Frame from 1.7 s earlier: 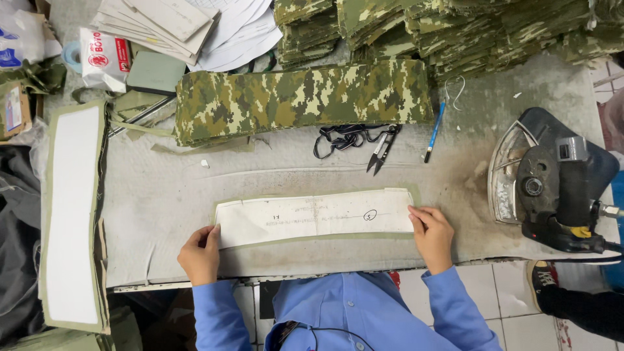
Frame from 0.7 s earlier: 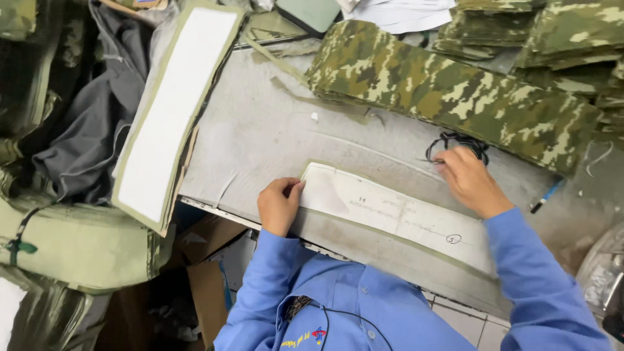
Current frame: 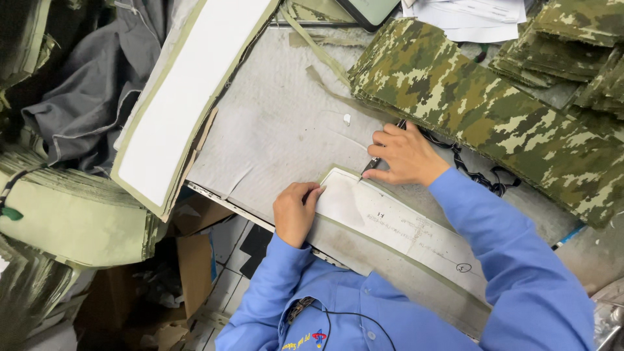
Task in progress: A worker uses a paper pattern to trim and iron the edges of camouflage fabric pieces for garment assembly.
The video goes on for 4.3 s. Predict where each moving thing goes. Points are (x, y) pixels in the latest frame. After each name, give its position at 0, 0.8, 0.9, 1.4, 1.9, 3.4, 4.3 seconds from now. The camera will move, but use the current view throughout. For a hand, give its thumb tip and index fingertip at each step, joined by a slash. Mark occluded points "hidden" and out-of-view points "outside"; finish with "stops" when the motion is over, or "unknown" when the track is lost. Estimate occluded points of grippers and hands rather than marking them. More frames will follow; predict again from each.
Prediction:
black thread snips with cord: (380, 154) (498, 225) (519, 234) (519, 237) (531, 232) (536, 223) (536, 223)
steam iron: (610, 322) (610, 322) (610, 322) (610, 322) (610, 322) (456, 253) (413, 221)
left hand: (322, 195)/(320, 193) (345, 207)/(334, 194) (382, 224)/(375, 206) (479, 246)/(475, 249) (487, 258)/(485, 258) (392, 217)/(401, 215) (351, 195)/(347, 190)
right hand: (363, 180)/(379, 162) (480, 242)/(496, 227) (498, 248)/(515, 235) (498, 258)/(510, 238) (523, 250)/(528, 227) (469, 267)/(487, 249) (402, 227)/(419, 208)

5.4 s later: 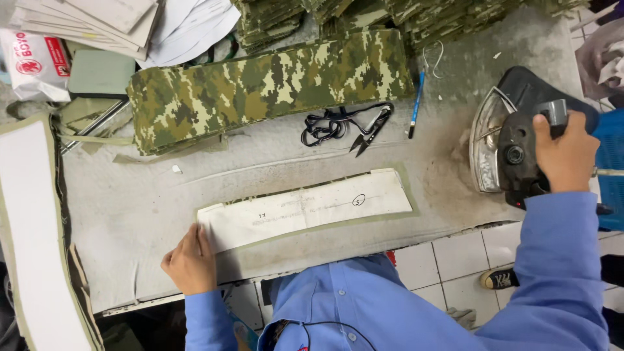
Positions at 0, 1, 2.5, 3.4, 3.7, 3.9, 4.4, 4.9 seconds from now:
white paper pattern: (304, 208) (289, 153) stops
camouflage fabric piece with white interfacing: (305, 213) (305, 208) (279, 90) (268, 85) stops
camouflage fabric piece with white interfacing: (31, 239) (31, 239) (31, 239) (31, 231) (101, 228) (272, 303) (304, 215) (303, 213)
left hand: (200, 236)/(196, 231) (204, 238)/(181, 234) (189, 97)/(177, 98) (39, 255)/(10, 281) (112, 259)/(85, 243) (257, 312)/(266, 289) (219, 217)/(215, 217) (186, 178)/(181, 177)
right hand: (535, 125)/(566, 121) (345, 205)/(347, 196) (388, 96)/(422, 76) (401, 166)/(404, 159) (368, 191)/(374, 176) (321, 291)/(309, 241) (390, 183)/(393, 181) (394, 153)/(395, 142)

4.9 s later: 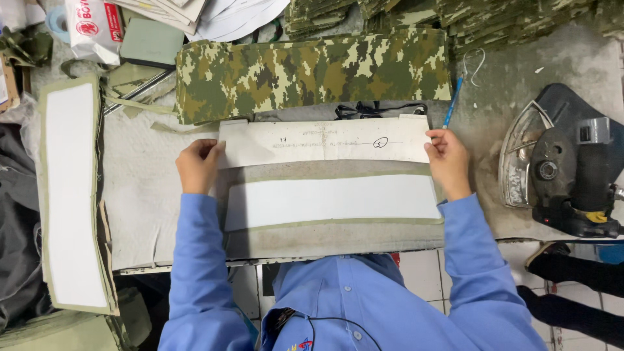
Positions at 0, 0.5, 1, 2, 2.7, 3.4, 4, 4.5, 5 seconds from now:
white paper pattern: (324, 140) (332, 197) stops
black thread snips with cord: (405, 110) (405, 110) (405, 110) (252, 153) (242, 156) (408, 145) stops
left hand: (222, 152)/(217, 150) (231, 210)/(227, 208) (232, 212)/(227, 211) (241, 208)/(239, 196) (244, 206)/(246, 195) (338, 196)/(334, 180) (393, 172)/(393, 175) stops
right hand: (429, 153)/(432, 141) (433, 203)/(431, 194) (432, 196)/(429, 190) (265, 171)/(275, 152) (256, 180)/(259, 159) (405, 166)/(411, 145) (404, 169)/(407, 149) (410, 165)/(413, 144) (405, 169)/(409, 149)

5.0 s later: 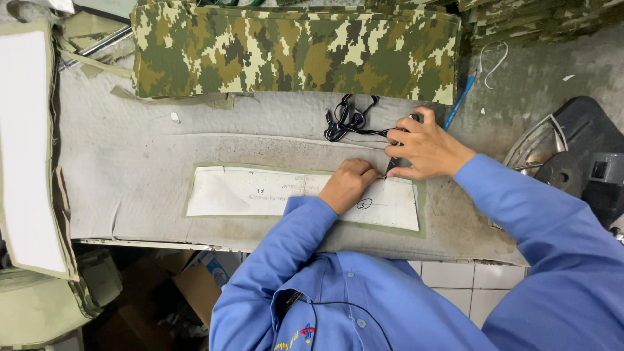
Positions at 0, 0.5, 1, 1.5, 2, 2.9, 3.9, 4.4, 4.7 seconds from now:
white paper pattern: (302, 194) (302, 194) (302, 194) (302, 194) (302, 194) (302, 194) (307, 197) (309, 152) (299, 135)
black thread snips with cord: (396, 156) (397, 126) stops
steam iron: (570, 177) (570, 177) (471, 207) (390, 191) (336, 180) (320, 185) (539, 186) stops
left hand: (377, 182)/(374, 185) (371, 192)/(386, 185) (371, 196)/(377, 188) (288, 192)/(298, 186) (231, 183)/(240, 175) (211, 196)/(213, 174) (194, 198)/(193, 197) (175, 183)/(161, 171) (195, 204)/(181, 194)
right hand: (388, 180)/(396, 157) (486, 170)/(504, 131) (480, 217)/(503, 199) (360, 216)/(370, 186) (268, 204)/(281, 173) (242, 213)/(254, 185) (428, 193)/(441, 181) (413, 151)/(434, 146) (286, 203)/(291, 182)

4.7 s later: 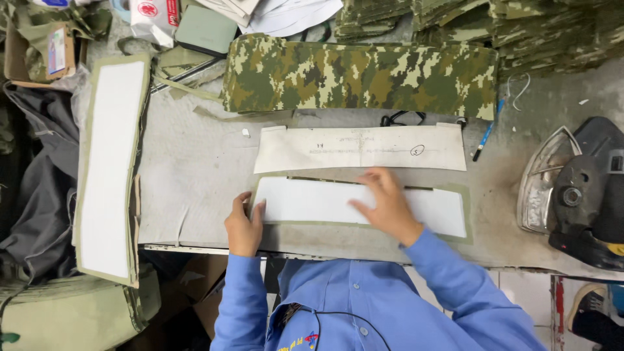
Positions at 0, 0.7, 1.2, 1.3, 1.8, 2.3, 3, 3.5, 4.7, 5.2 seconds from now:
white paper pattern: (361, 147) (361, 147) (361, 147) (361, 147) (361, 147) (361, 147) (357, 147) (355, 209) (350, 209) (351, 214)
black thread snips with cord: (458, 122) (458, 122) (458, 122) (458, 122) (458, 122) (458, 122) (458, 122) (458, 122) (458, 122) (441, 144)
camouflage fabric piece with white interfacing: (359, 204) (392, 113) (357, 75) stops
camouflage fabric piece with white interfacing: (109, 169) (109, 169) (109, 169) (104, 164) (99, 158) (320, 265) (348, 211) stops
left hand: (262, 208)/(248, 200) (296, 96)/(292, 88) (140, 125)/(109, 132) (118, 174)/(88, 189) (104, 191)/(70, 199) (301, 254)/(297, 245) (258, 161)/(246, 151) (251, 203)/(246, 203) (248, 209)/(245, 209) (252, 210)/(249, 210)
right hand: (352, 204)/(358, 185) (481, 121)/(543, 126) (451, 140)/(468, 130) (435, 164)/(447, 154) (415, 176)/(418, 172) (398, 258)/(396, 250) (454, 169)/(470, 156) (459, 217)/(461, 209) (451, 221)/(448, 216) (449, 149)/(436, 143)

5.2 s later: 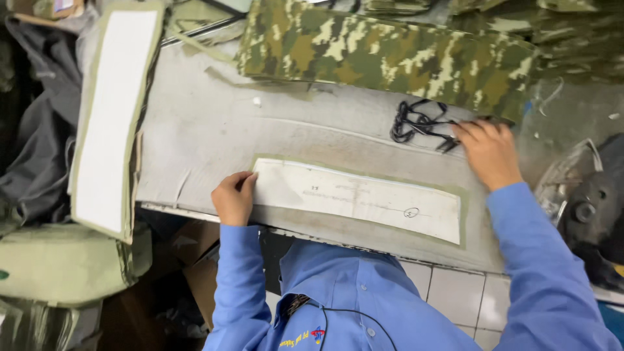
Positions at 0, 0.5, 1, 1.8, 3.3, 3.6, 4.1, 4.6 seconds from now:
white paper pattern: (356, 198) (340, 190) stops
black thread snips with cord: (462, 137) (311, 136) (266, 128) (398, 150) (458, 134) stops
steam iron: (586, 213) (586, 213) (586, 213) (586, 213) (596, 208) (551, 218) (454, 209) (376, 181)
left hand: (255, 181)/(251, 180) (251, 176)/(251, 175) (250, 174)/(250, 174) (260, 179)/(251, 167) (423, 194)/(430, 190) (420, 195)/(422, 191) (388, 189)/(388, 186) (307, 176)/(312, 172)
right hand: (468, 144)/(455, 136) (326, 152)/(335, 139) (280, 156)/(289, 133) (397, 173)/(405, 151) outside (561, 210)/(585, 203) (456, 215)/(469, 196) (363, 183)/(377, 167)

